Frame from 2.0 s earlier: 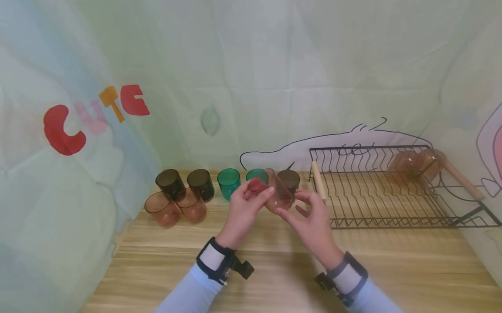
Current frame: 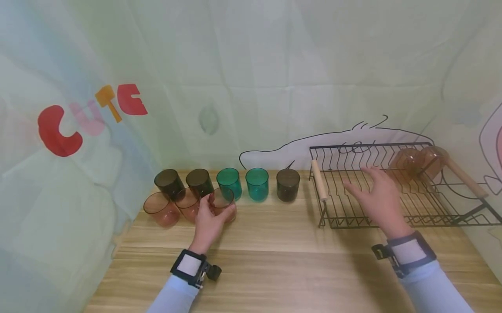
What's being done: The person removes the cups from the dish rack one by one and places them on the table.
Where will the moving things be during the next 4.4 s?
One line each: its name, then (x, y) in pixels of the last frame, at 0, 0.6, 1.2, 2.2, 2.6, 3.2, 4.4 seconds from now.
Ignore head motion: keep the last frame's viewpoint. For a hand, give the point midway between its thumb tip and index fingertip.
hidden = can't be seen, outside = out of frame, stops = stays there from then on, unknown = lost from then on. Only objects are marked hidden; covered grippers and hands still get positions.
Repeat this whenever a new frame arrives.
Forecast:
amber translucent cup: (406, 163) (406, 163) (406, 163) (401, 162) (399, 162) (398, 162) (340, 159)
left hand: (214, 199) (212, 195) (247, 198) (269, 209) (268, 209) (266, 210) (258, 196)
right hand: (343, 173) (346, 172) (362, 161) (377, 152) (383, 160) (381, 158) (335, 157)

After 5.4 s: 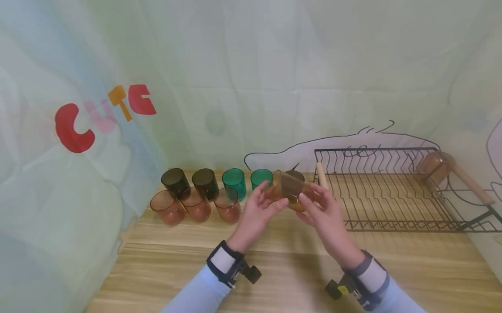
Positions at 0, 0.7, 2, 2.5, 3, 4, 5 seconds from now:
amber translucent cup: (292, 190) (286, 196) (262, 206) stops
amber translucent cup: (435, 168) (435, 168) (435, 168) (435, 168) (435, 168) (435, 168) (426, 163)
left hand: (266, 188) (265, 188) (254, 201) (253, 201) (253, 195) (282, 201) (292, 218)
right hand: (294, 191) (292, 195) (324, 189) (324, 190) (328, 188) (369, 161) (411, 165)

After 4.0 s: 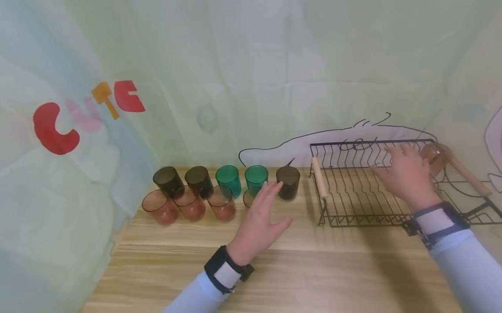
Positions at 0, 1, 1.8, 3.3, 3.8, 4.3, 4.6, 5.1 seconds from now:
amber translucent cup: (434, 159) (425, 158) (418, 159) (317, 169) (298, 178) (294, 183) (293, 185) (289, 186)
left hand: (277, 199) (288, 216) (287, 214) (269, 187) (270, 179) stops
right hand: (366, 156) (407, 159) (397, 165) (325, 160) (307, 169) (301, 177) (300, 181) (312, 179)

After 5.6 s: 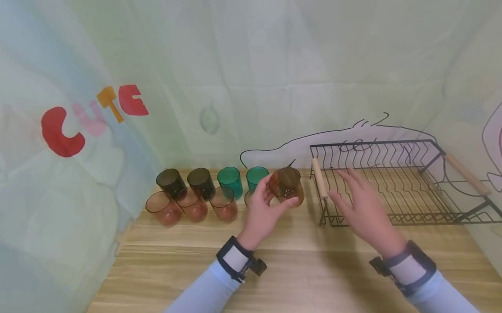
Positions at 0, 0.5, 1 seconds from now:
amber translucent cup: (287, 189) (294, 201) (293, 204)
left hand: (276, 185) (285, 197) (282, 199)

